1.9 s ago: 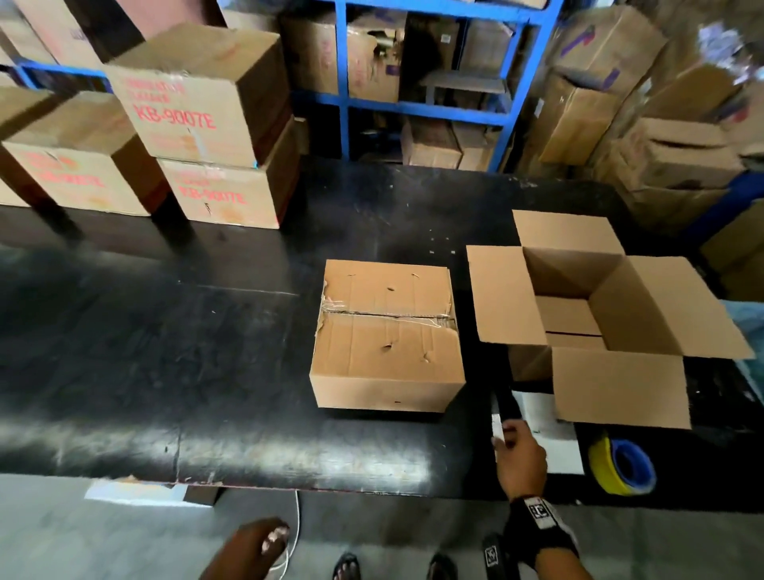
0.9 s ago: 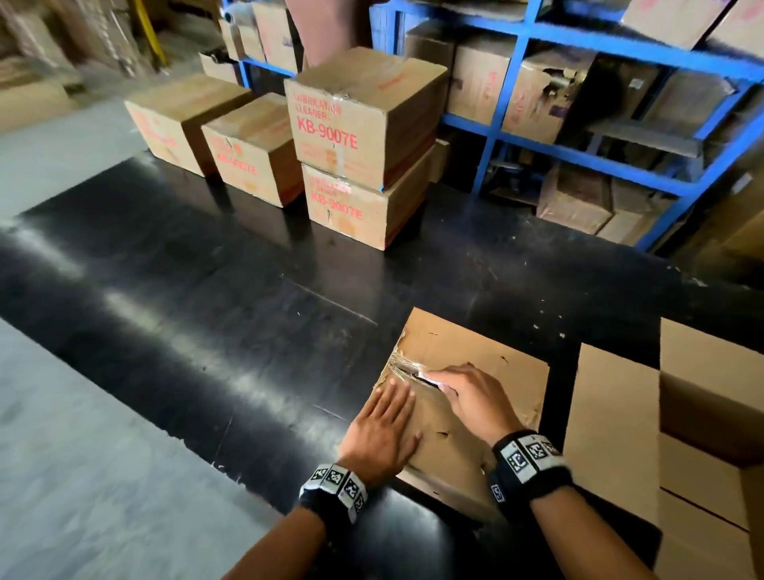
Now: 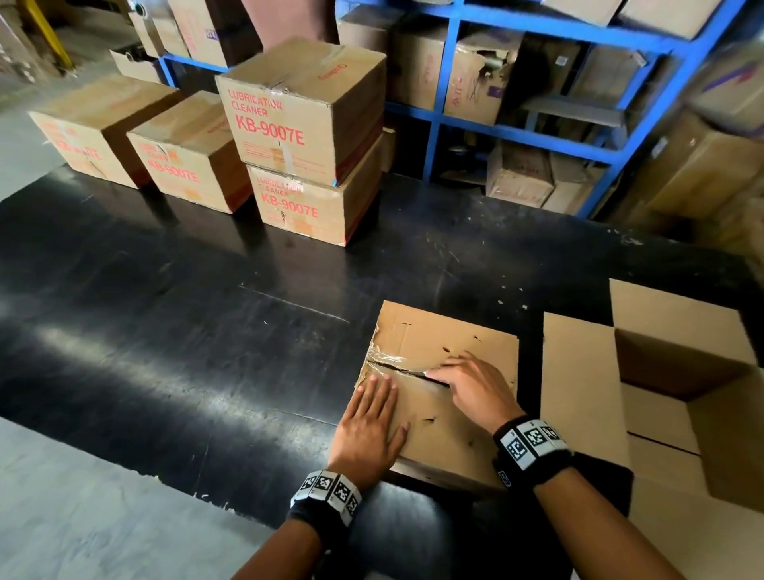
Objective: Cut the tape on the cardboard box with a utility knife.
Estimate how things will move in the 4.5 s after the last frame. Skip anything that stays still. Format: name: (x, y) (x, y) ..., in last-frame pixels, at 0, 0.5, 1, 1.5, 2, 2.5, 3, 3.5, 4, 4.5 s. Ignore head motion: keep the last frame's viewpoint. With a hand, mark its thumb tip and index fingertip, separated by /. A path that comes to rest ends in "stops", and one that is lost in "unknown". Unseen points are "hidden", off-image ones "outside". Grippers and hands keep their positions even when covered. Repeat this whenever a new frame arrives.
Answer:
white utility knife: (420, 374) (505, 401) (608, 433) (572, 439) (567, 459) (497, 409) (333, 372) (305, 375) (415, 406) (549, 567)
left hand: (407, 424)/(393, 389) (409, 425)/(394, 390) (420, 433)/(407, 393) (421, 431)/(409, 387) (422, 432)/(409, 388) (404, 407)/(396, 371) (371, 403)/(372, 377) (369, 401)/(368, 375) (369, 403)/(357, 372) (381, 410)/(364, 372)
right hand: (455, 379)/(426, 372) (548, 419)/(528, 398) (564, 433)/(551, 411) (538, 438)/(524, 420) (539, 453)/(525, 443) (499, 411)/(492, 387) (389, 379)/(387, 362) (374, 392)/(368, 387) (462, 402)/(456, 380) (527, 547)/(523, 532)

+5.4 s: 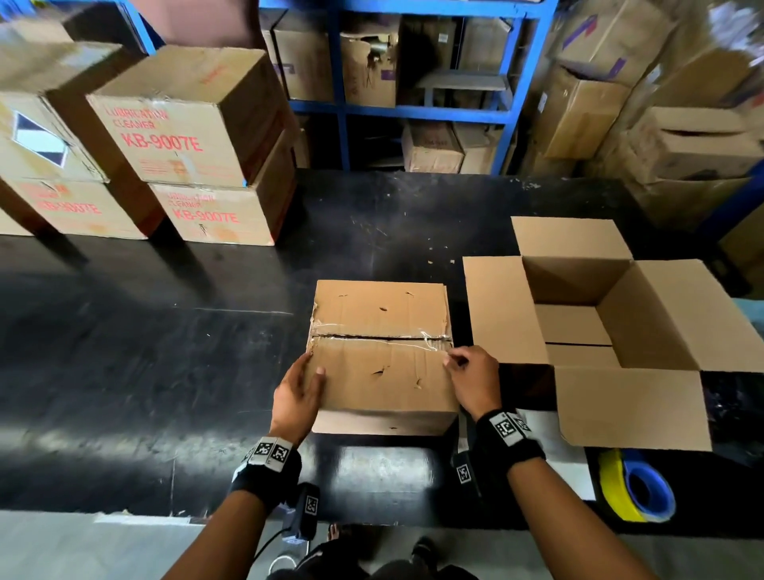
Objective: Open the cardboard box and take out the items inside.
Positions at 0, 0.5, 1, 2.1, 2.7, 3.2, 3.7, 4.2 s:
worn cardboard box with torn tape: (382, 354) (378, 356) (380, 375) (386, 359) (383, 360) stops
left hand: (320, 368)/(310, 354) (286, 358)/(311, 367) (314, 404)/(307, 376) (339, 381)/(341, 358) (338, 383)/(339, 356) (337, 384)/(340, 356) (339, 386)/(339, 359) (404, 388)/(391, 391)
right hand: (447, 360)/(446, 355) (466, 354)/(462, 352) (441, 432)/(435, 428) (405, 294)/(415, 250) (395, 321)/(398, 319) (410, 337)/(419, 335) (450, 380)/(469, 387) (451, 378)/(458, 379)

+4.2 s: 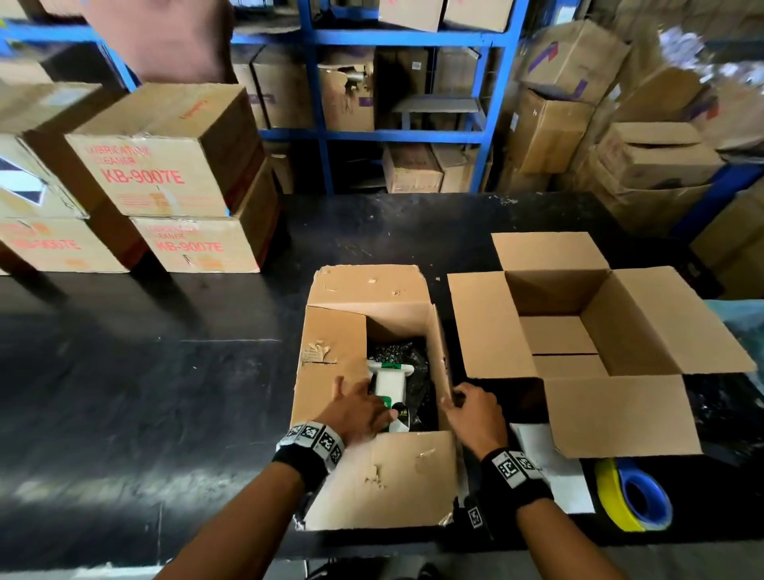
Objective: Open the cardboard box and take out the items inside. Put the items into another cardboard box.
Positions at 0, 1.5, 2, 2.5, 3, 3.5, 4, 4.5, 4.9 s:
green and white packet: (359, 380) (359, 380) (350, 377) (353, 373) (357, 342) (434, 291) (555, 310) (536, 328) (527, 351)
green and white packet: (390, 392) (390, 392) (384, 405) (385, 403) (403, 362) (498, 306) (596, 324) (566, 337) (564, 361)
left hand: (397, 412)/(385, 416) (366, 347)/(353, 345) (373, 376)/(355, 374) (369, 374)/(347, 367) (370, 340)/(356, 312) (445, 285)/(416, 264) (570, 304)/(534, 285) (555, 314)/(522, 316) (547, 340)/(516, 338)
right hand: (443, 398)/(451, 398) (384, 340)/(390, 336) (374, 375)/(389, 372) (373, 377)/(388, 375) (385, 338)/(396, 324) (488, 282)/(503, 284) (596, 301)/(599, 291) (562, 315)/(569, 313) (561, 340)/(562, 331)

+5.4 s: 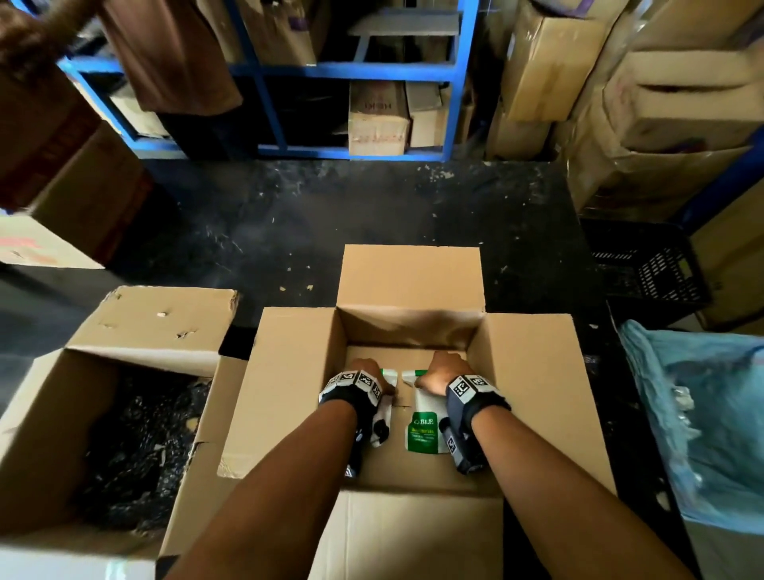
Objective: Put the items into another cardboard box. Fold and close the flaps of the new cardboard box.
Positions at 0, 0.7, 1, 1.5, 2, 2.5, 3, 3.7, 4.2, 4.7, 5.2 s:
new plain cardboard box: (412, 407) (412, 407) (405, 405) (394, 437) (407, 425) (405, 429) (409, 417) (408, 395) (412, 385) stops
green and white packet: (383, 409) (361, 432) (361, 432) (361, 432) hidden hidden hidden hidden hidden hidden hidden
green and white packet: (426, 415) (427, 435) (427, 435) (427, 435) hidden hidden hidden hidden hidden hidden hidden
left hand: (401, 393)/(372, 378) (328, 407)/(319, 377) (288, 431)/(253, 410) (234, 421)/(224, 399) (320, 478)/(346, 470) (298, 482)/(337, 479) (291, 423)/(316, 429) (368, 409)/(362, 366) (381, 400)/(372, 359) stops
right hand: (416, 382)/(433, 374) (515, 430)/(508, 421) (570, 465)/(596, 444) (459, 487)/(452, 456) (518, 564)/(477, 502) outside/(485, 521) (503, 477)/(509, 497) (468, 441)/(471, 423) (427, 325)/(432, 318) (411, 273)/(429, 250) (443, 270)/(439, 260)

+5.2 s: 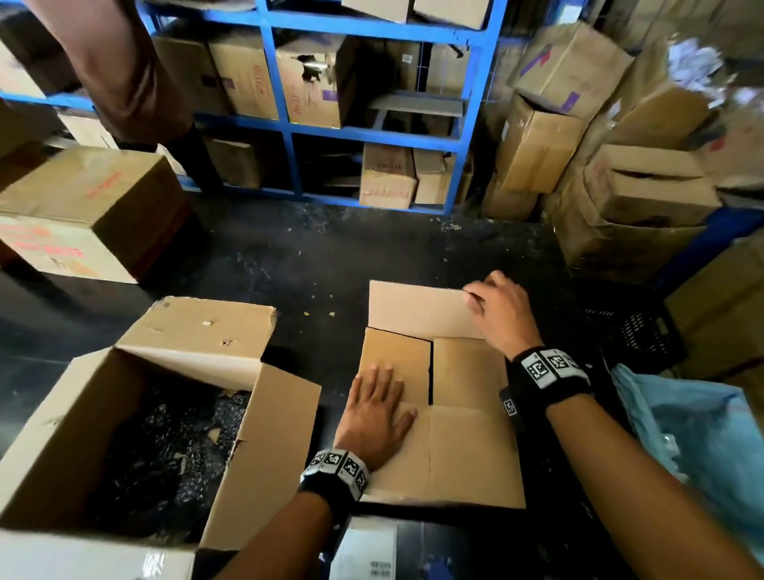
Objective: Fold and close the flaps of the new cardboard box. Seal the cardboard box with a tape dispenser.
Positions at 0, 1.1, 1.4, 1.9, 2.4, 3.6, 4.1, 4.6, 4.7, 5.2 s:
new plain cardboard box: (436, 401) (430, 415) (430, 418) (427, 419) (432, 424) stops
yellow and blue tape dispenser: outside outside outside outside (428, 560) (428, 359) (421, 358) (434, 342) (431, 345) (425, 344)
left hand: (412, 409)/(400, 376) (412, 427)/(397, 381) (412, 428)/(396, 383) (412, 443)/(391, 394) (412, 445)/(393, 396) (411, 443)/(392, 394) (388, 413)/(387, 387) (387, 355)/(397, 370) (387, 357)/(396, 364) (377, 367)/(382, 371)
right hand: (472, 297)/(468, 289) (450, 435)/(464, 394) (450, 434)/(463, 393) (460, 457)/(471, 423) outside (453, 430)/(458, 384) (454, 404)/(437, 366) (458, 391)/(441, 349) (454, 395)/(437, 352) (450, 402)/(428, 357)

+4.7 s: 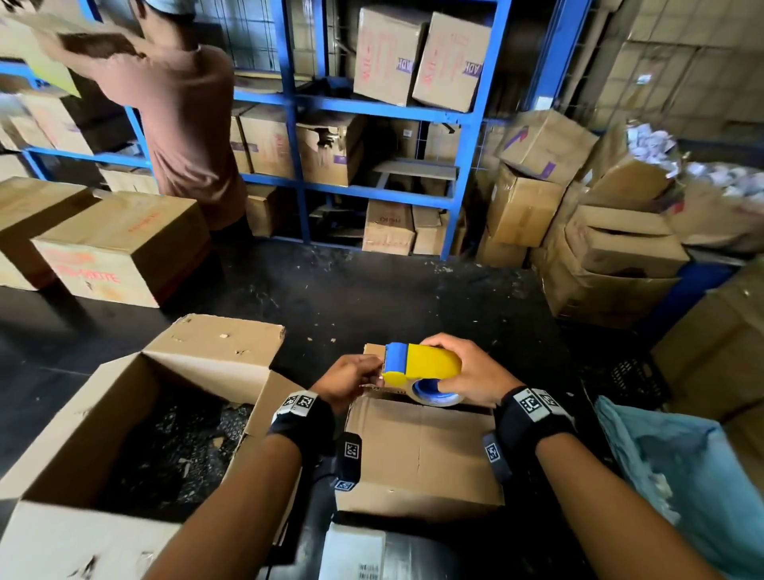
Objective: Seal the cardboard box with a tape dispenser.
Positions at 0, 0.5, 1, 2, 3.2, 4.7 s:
yellow and blue tape dispenser: (423, 368) (417, 369) (441, 371) (443, 398) (439, 401) (556, 413)
left hand: (380, 360)/(388, 368) (371, 369)/(375, 373) (306, 351)/(311, 360) (325, 383)/(324, 400) (358, 384)/(354, 389) (417, 434)/(395, 384)
right hand: (436, 390)/(422, 352) (432, 391)/(413, 353) (437, 384)/(434, 356) (430, 399)/(433, 387) (431, 401)/(439, 391) (560, 418)/(550, 389)

